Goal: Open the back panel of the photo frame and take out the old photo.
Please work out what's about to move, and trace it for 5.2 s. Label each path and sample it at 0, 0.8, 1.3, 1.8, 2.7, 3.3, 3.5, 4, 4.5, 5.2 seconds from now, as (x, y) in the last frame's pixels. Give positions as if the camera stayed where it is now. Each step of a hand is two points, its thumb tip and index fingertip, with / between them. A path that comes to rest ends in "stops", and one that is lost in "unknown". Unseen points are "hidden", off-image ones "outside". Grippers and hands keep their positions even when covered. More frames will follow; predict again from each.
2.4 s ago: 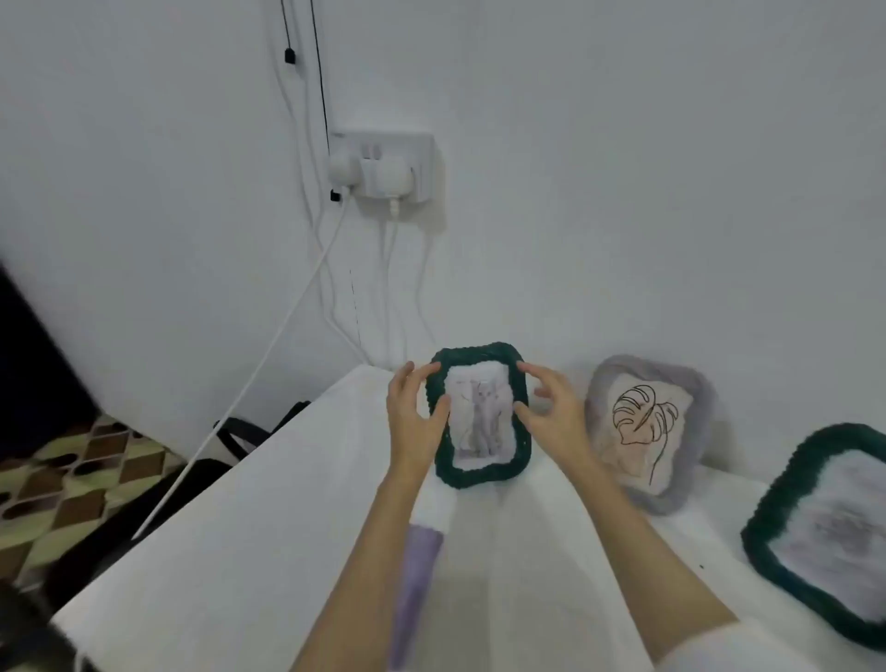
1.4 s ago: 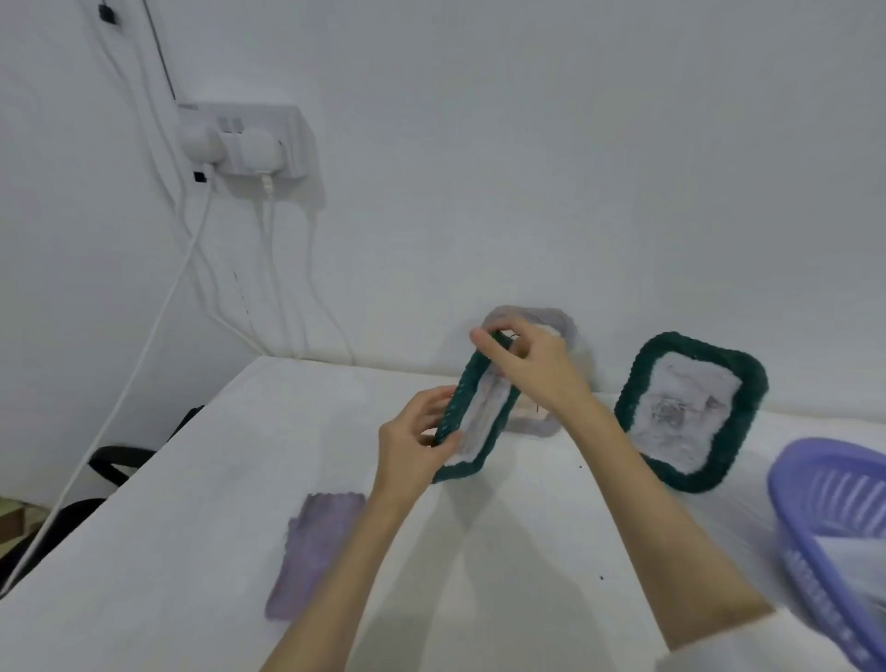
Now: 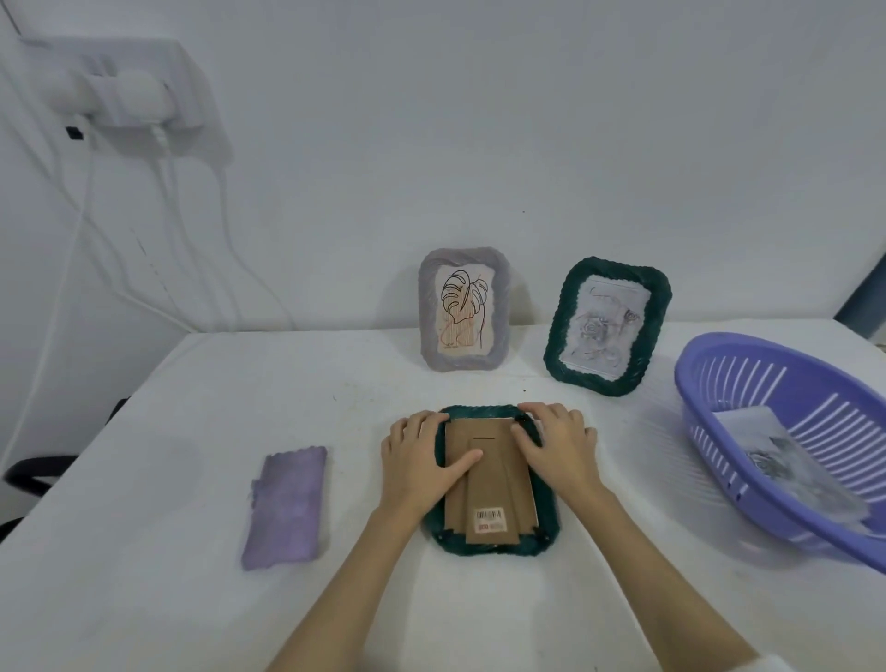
green fuzzy photo frame: (490, 481) (493, 473) (491, 463) (490, 455) (491, 459) stops
brown cardboard back panel: (489, 478) (493, 470) (491, 463) (490, 455) (489, 453) (491, 441) (483, 435) (385, 440) (386, 454) (380, 456)
left hand: (478, 446)/(446, 412) (475, 442)/(451, 404) (486, 540)/(464, 470) (480, 529)/(454, 507) (497, 504)/(471, 458) (498, 501)/(452, 423) (491, 495)/(458, 409) (390, 486)/(365, 425) (401, 463)/(377, 420) (435, 457)/(451, 429)
right hand: (518, 422)/(522, 405) (504, 433)/(511, 399) (504, 541)/(519, 476) (510, 537)/(533, 504) (499, 503)/(505, 472) (496, 509)/(529, 420) (498, 513)/(527, 423) (504, 491)/(503, 478) (513, 467)/(516, 441) (521, 441)/(524, 409)

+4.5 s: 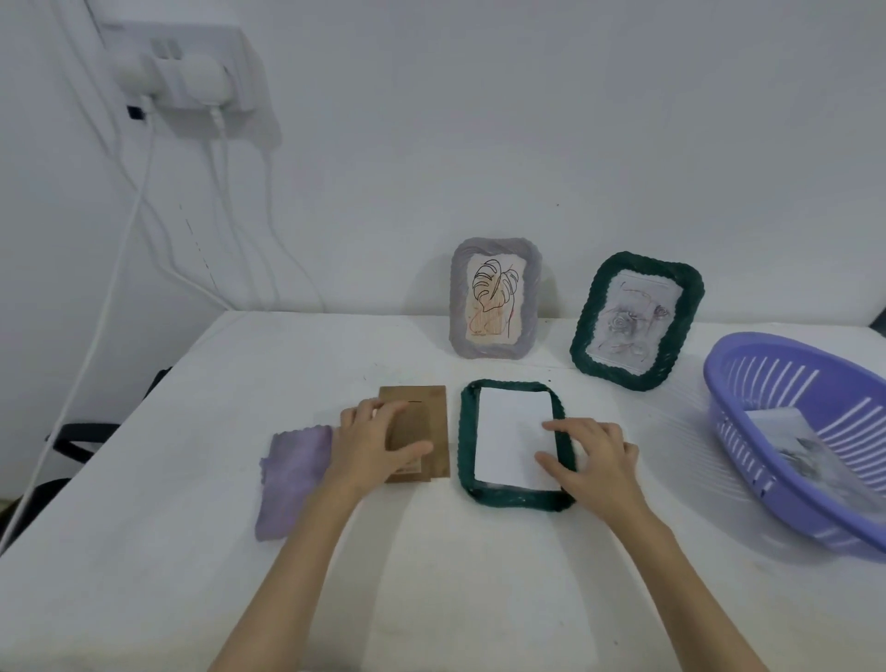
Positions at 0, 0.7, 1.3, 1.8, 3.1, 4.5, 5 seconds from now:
paper photo with gray sketch: (515, 438) (519, 434) (600, 407) (720, 470) (728, 475) stops
paper photo with rose drawing: (811, 463) (811, 463) (811, 463) hidden (797, 466) (780, 382) (596, 361)
left hand: (429, 440)/(407, 399) (462, 438)/(477, 412) (585, 415)/(574, 366) (702, 484)/(675, 422) (795, 443)/(748, 377) (756, 396)/(714, 325) (559, 372)/(564, 350)
right hand: (538, 451)/(541, 427) (545, 428)/(550, 397) (638, 395)/(643, 350) (781, 428)/(769, 393) (837, 449)/(844, 436) (808, 409)/(766, 371) (633, 397)/(621, 359)

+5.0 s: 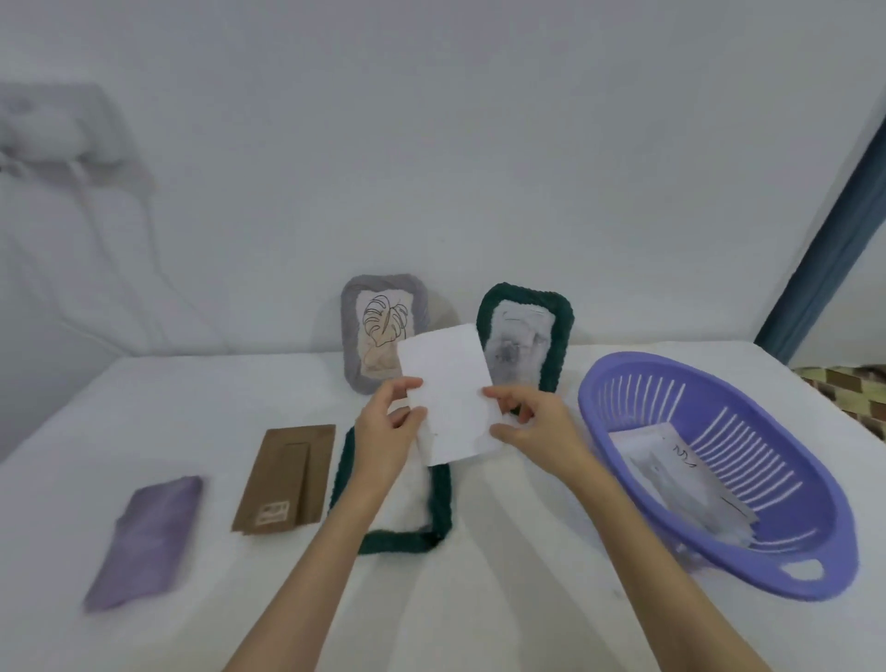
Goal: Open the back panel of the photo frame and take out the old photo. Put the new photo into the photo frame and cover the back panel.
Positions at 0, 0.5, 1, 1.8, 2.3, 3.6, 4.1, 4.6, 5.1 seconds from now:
brown cardboard back panel: (285, 478) (285, 478) (285, 478) (292, 473) (295, 427) (395, 477) (395, 483) stops
paper photo with rose drawing: (451, 394) (392, 464) (389, 481) (389, 482) (389, 482) hidden hidden hidden hidden
left hand: (421, 407)/(422, 384) (374, 492)/(375, 438) (369, 512)/(375, 456) (319, 473)/(259, 453) (313, 433)/(276, 417) (370, 487)/(369, 441) (369, 502)/(370, 462) (402, 498)/(386, 439) (402, 497)/(385, 440)
right hand: (493, 427)/(483, 390) (420, 501)/(420, 455) (417, 515)/(417, 472) (413, 488)/(420, 453) (398, 443)/(398, 402) (429, 504)/(421, 462) (428, 505)/(420, 469) (428, 489)/(421, 468) (422, 441)/(427, 422)

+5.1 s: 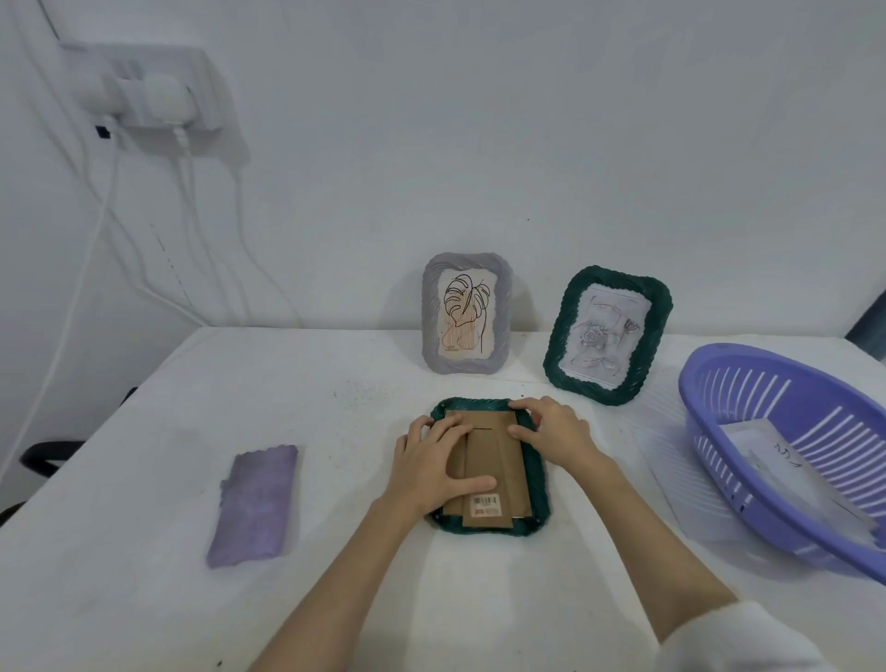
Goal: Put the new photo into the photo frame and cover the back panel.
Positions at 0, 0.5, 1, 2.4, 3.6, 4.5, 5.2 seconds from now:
green fuzzy photo frame: (487, 466) (487, 466) (487, 466) (487, 466) (487, 466) (485, 465) (500, 438)
brown cardboard back panel: (487, 467) (488, 465) (483, 465) (486, 466) (484, 466) (485, 463) (503, 442)
left hand: (494, 478)/(471, 420) (493, 465)/(460, 409) (458, 419)/(450, 398) (494, 480)/(481, 438) (451, 518)/(449, 474) (474, 484)/(425, 438) (514, 456)/(476, 383)
right hand: (507, 424)/(509, 404) (510, 422)/(512, 399) (510, 421)/(503, 405) (518, 515)/(511, 485) (492, 508)/(495, 473) (514, 475)/(539, 420) (474, 355)/(486, 363)

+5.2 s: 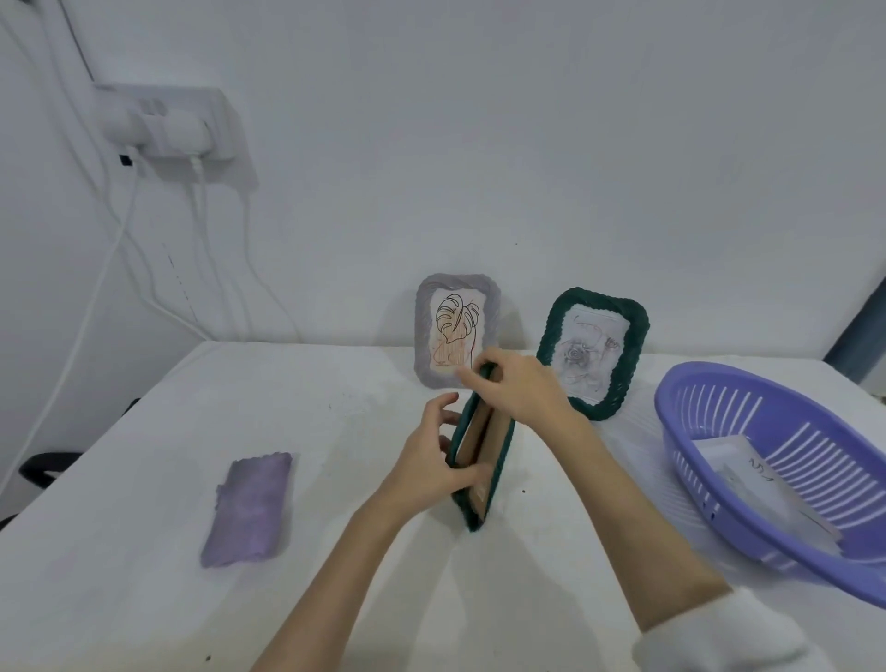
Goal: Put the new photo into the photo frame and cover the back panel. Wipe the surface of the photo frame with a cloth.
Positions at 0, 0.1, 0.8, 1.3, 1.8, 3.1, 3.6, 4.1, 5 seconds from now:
green fuzzy photo frame: (482, 446) (488, 450) (452, 463) (446, 450) (461, 499) (461, 506) (456, 499) stops
paper photo with rose drawing: hidden hidden (452, 459) (446, 447) (461, 493) (490, 522) (439, 492) (446, 505) (452, 492)
purple cloth: (248, 510) (248, 510) (248, 510) (248, 510) (248, 510) (446, 476) (464, 489) (441, 452) (475, 487)
left hand: (494, 463)/(461, 394) (483, 423)/(453, 392) (437, 468)/(406, 401) (431, 461)/(404, 394) (446, 503)/(413, 434) (433, 452)/(441, 417) (449, 555)/(416, 450) stops
right hand: (458, 368)/(470, 376) (482, 384)/(486, 381) (485, 448)/(502, 388) (477, 440)/(489, 383) (488, 473)/(498, 426) (462, 465)/(460, 417) (456, 488)/(473, 449) (440, 459)/(450, 441) (494, 493)/(477, 476)

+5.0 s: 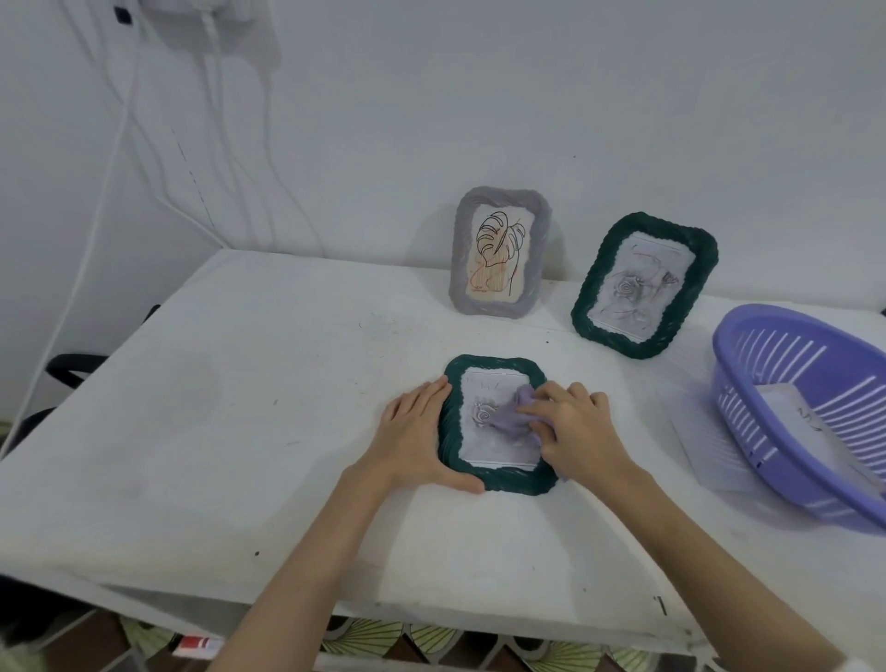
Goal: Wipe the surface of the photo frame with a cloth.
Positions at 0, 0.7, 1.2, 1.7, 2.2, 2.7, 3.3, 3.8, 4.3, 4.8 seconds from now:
purple cloth: (522, 416) (513, 403) (469, 418) (520, 438) (513, 377) (505, 458) (494, 447) (530, 414) (374, 416) (371, 415)
left hand: (484, 483)/(451, 373) (485, 481)/(451, 375) (486, 479)/(449, 375) (484, 484)/(450, 374) (488, 484)/(451, 375) (484, 482)/(449, 374) (485, 483)/(451, 375) (498, 420)/(477, 364) (374, 391)/(368, 360) (469, 407)/(439, 373)
right hand: (533, 422)/(515, 404) (533, 417)/(515, 389) (481, 426)/(461, 417) (551, 445)/(514, 425) (532, 388)/(510, 369) (525, 458)/(496, 450) (509, 457)/(480, 442) (531, 430)/(523, 374) (535, 421)/(552, 386) (532, 424)/(553, 406)

